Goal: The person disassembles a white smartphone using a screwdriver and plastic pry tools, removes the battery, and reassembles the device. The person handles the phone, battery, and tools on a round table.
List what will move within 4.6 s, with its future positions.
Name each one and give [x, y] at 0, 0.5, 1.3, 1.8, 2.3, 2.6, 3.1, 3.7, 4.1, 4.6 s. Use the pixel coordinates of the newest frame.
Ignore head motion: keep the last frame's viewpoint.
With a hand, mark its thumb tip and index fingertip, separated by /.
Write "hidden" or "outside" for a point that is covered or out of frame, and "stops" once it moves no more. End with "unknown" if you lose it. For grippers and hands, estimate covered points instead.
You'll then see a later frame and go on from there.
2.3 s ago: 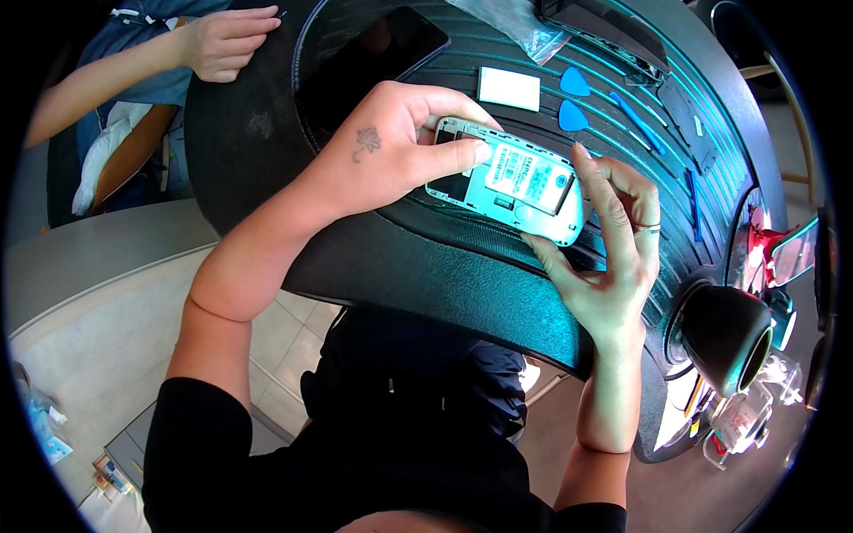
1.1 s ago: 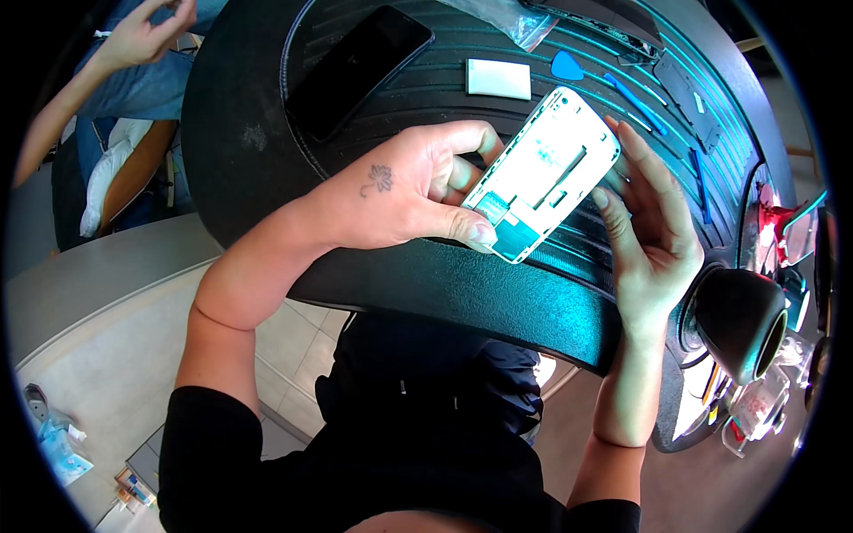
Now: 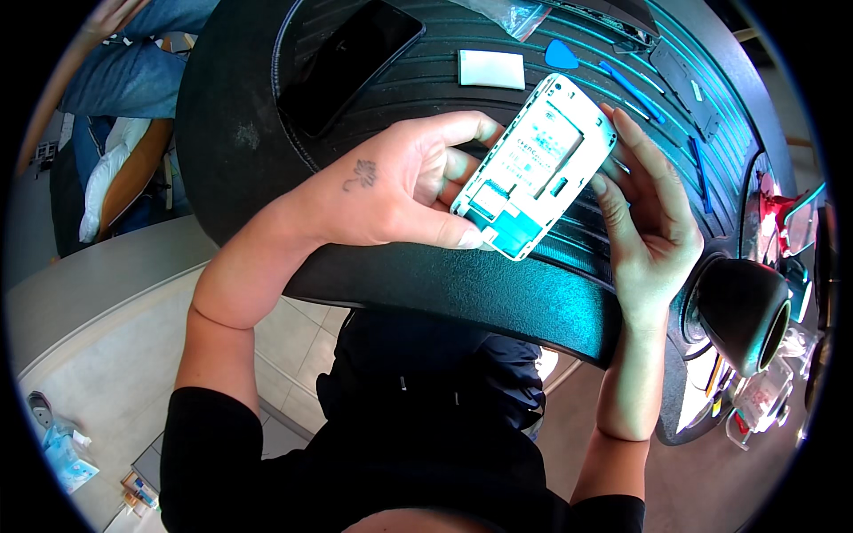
white smartphone with back cover off: [534, 167] [532, 165] [533, 168] [532, 169] [531, 172] [498, 142] [427, 76] [458, 141] [483, 158] [458, 112]
small black-handled screwdriver: hidden hidden hidden hidden hidden [660, 196] [660, 196] [657, 185] [657, 160] [664, 148]
left hand: [483, 240]/[515, 149] [493, 231]/[511, 149] [494, 191]/[512, 152] [490, 187]/[514, 153] [487, 199]/[514, 158] [456, 176]/[485, 117] [378, 56]/[417, 42] [442, 133]/[457, 99] [473, 194]/[483, 123] [462, 109]/[484, 105]
right hand: [600, 182]/[625, 120] [594, 183]/[622, 123] [605, 179]/[624, 133] [605, 183]/[625, 139] [604, 183]/[624, 139] [694, 162]/[711, 134] [667, 212]/[679, 193] [667, 200]/[675, 192] [668, 176]/[676, 171] [670, 167]/[669, 153]

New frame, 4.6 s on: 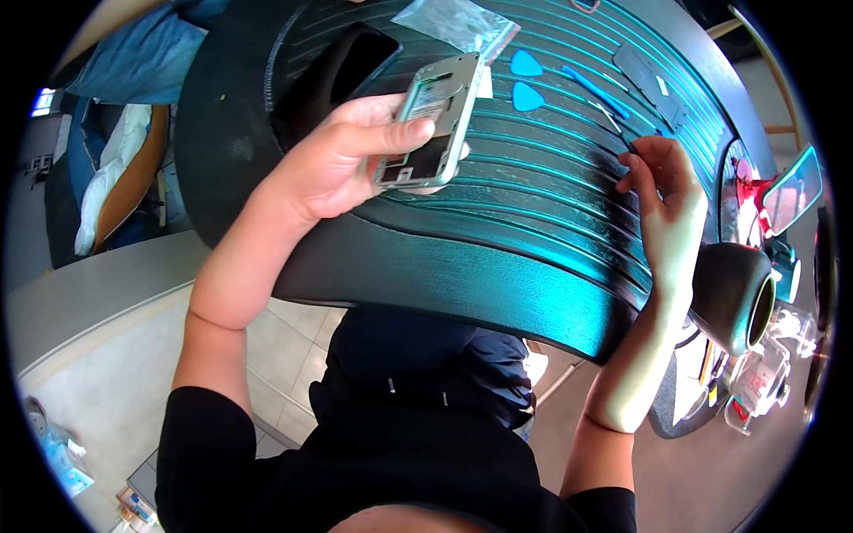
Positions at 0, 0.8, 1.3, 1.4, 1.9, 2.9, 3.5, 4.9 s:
white smartphone with back cover off: [432, 120] [458, 123] [522, 191] [524, 194] [531, 199] [456, 116] [459, 117] [443, 104]
small black-handled screwdriver: [630, 143] [631, 212] [612, 216] [613, 215] [612, 217] [549, 227] [550, 226] [542, 206]
left hand: [432, 116]/[456, 113] [471, 117]/[484, 103] [550, 207]/[537, 155] [551, 213]/[539, 160] [557, 217]/[546, 161] [445, 107]/[475, 85] [459, 110]/[476, 94] [454, 110]/[447, 78]
right hand: [637, 160]/[636, 146] [620, 212]/[623, 201] [607, 218]/[611, 209] [607, 217]/[612, 209] [607, 218]/[610, 211] [540, 222]/[560, 219] [538, 219]/[558, 215] [542, 214]/[556, 182]

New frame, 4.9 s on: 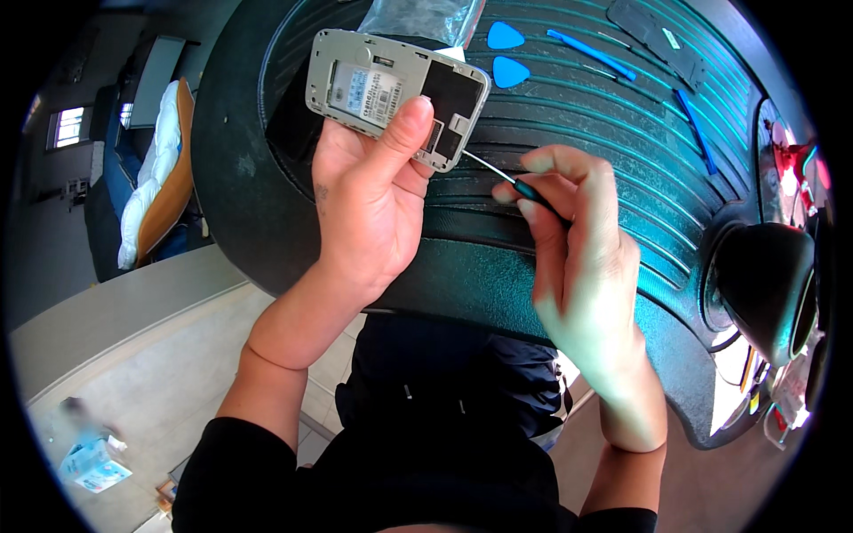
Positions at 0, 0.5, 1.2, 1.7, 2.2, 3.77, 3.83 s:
white smartphone with back cover off: [396, 99] [399, 97] [405, 98] stops
left hand: [402, 103]/[402, 69] [414, 103]/[412, 69] [419, 105]/[417, 71] [417, 107]/[416, 73] [420, 104]/[416, 70] [427, 104]/[427, 74] [425, 102]/[425, 72]
right hand: [531, 202]/[537, 164] [531, 204]/[545, 180] [532, 195]/[548, 183] [526, 193]/[526, 189] [531, 196]/[548, 194] [515, 188]/[545, 191] [516, 191]/[546, 184]

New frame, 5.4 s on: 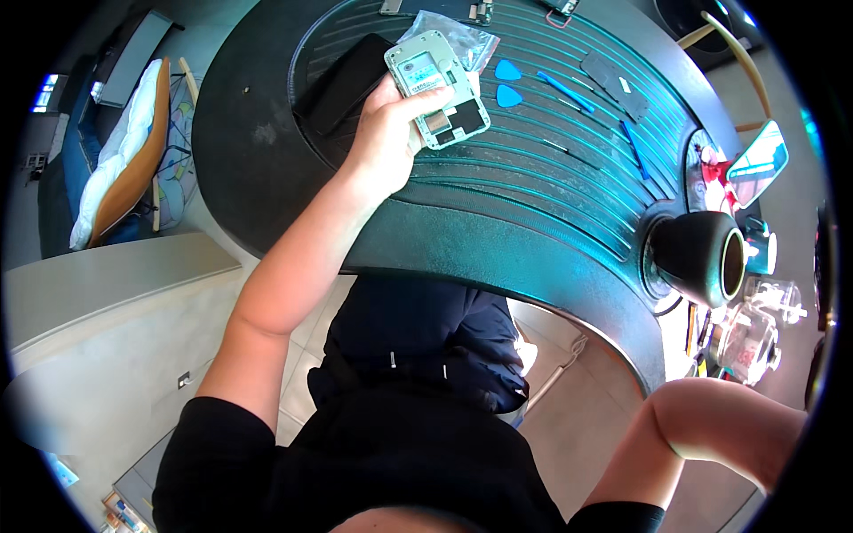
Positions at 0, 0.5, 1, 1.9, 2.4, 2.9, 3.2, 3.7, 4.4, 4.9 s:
white smartphone with back cover off: [437, 91] [455, 93] [491, 118] [497, 125] [500, 126] [475, 121] [472, 122] [476, 134] stops
small black-handled screwdriver: [573, 156] [573, 156] [573, 156] [573, 156] [573, 156] [573, 156] [573, 156] [573, 156] [573, 156] [592, 166]
left hand: [447, 89]/[444, 64] [461, 105]/[462, 67] [489, 133]/[500, 89] [490, 132]/[495, 95] [490, 134]/[495, 96] [471, 88]/[497, 78] [435, 67]/[503, 86] [459, 77]/[512, 108] stops

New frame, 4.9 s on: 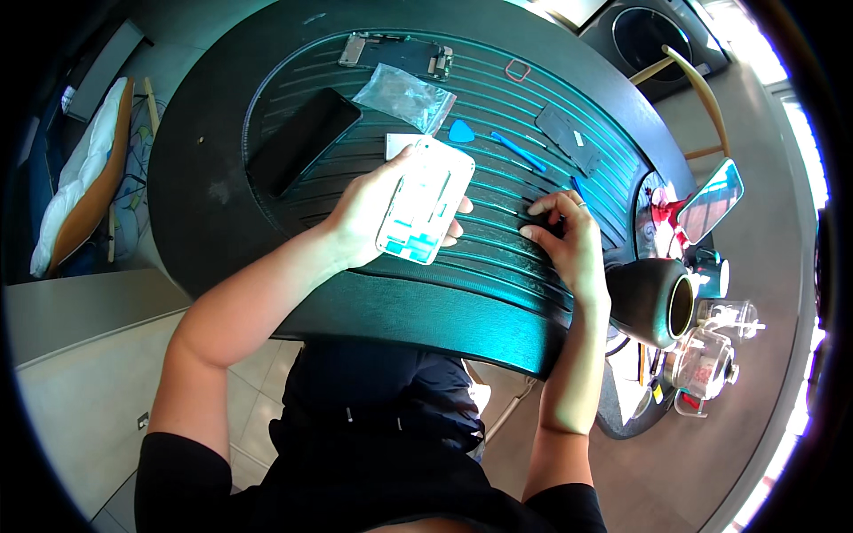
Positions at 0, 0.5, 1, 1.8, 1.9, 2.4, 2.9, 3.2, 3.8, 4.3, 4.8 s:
white smartphone with back cover off: [426, 201] [430, 204] [419, 202] [416, 219] [415, 218] [414, 208] [414, 205] [413, 205] [412, 205] [417, 178] [417, 181]
small black-handled screwdriver: [541, 224] [522, 195] [510, 136] [468, 157] [470, 157] [519, 151] [518, 155] [511, 155] [494, 157] [487, 172] [494, 173]
left hand: [407, 147]/[459, 173] [408, 142]/[477, 172] [384, 131]/[475, 175] [381, 146]/[468, 191] [382, 143]/[470, 188] [364, 128]/[480, 179] [373, 129]/[480, 173] [360, 126]/[478, 174] [359, 127]/[465, 165] [396, 163]/[440, 144] [412, 219]/[435, 131]
right hand: [527, 236]/[539, 213] [527, 199]/[524, 190] [524, 145]/[517, 126] [472, 169]/[470, 150] [480, 166]/[477, 149] [551, 147]/[533, 139] [542, 151]/[532, 145] [524, 151]/[524, 145] [494, 159]/[498, 144] [487, 178]/[480, 190] [487, 178]/[482, 197]

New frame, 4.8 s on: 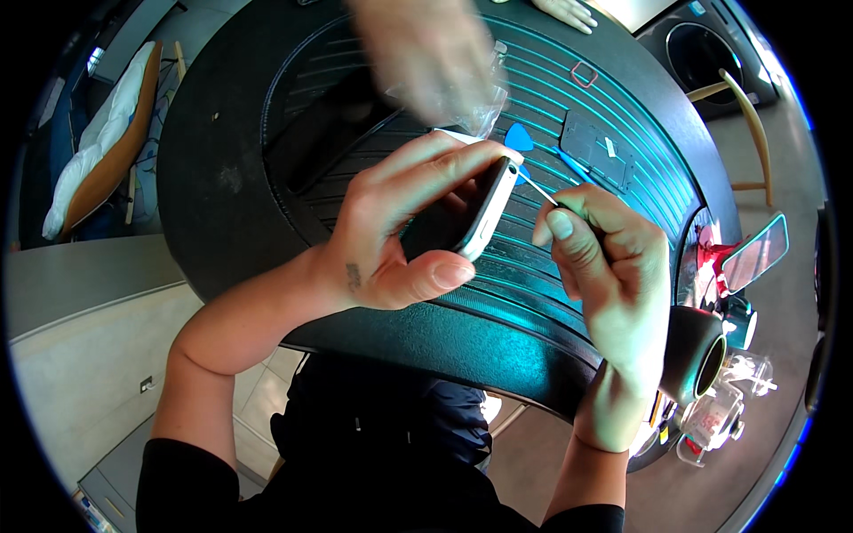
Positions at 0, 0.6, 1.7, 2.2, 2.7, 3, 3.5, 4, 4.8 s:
white smartphone with back cover off: [469, 216] [478, 199] [457, 218] [445, 254] [444, 294] [437, 309] [459, 299] [448, 241] [432, 219]
small black-handled screwdriver: [562, 211] [551, 214] [552, 207] [571, 255] [562, 294] [574, 311] hidden hidden [629, 196]
left hand: [464, 290]/[494, 141] [467, 250]/[490, 149] [447, 228]/[498, 158] [424, 359]/[480, 163] [409, 396]/[486, 201] [387, 406]/[491, 208] [414, 340]/[504, 191] [424, 157]/[493, 188] [359, 108]/[506, 151]
right hand: [552, 215]/[541, 234] [561, 208]/[550, 231] [557, 210]/[556, 216] [542, 251]/[577, 251] [552, 289]/[542, 305] [556, 298]/[558, 297] [557, 250]/[559, 237] [533, 203]/[543, 196] [625, 224]/[631, 180]

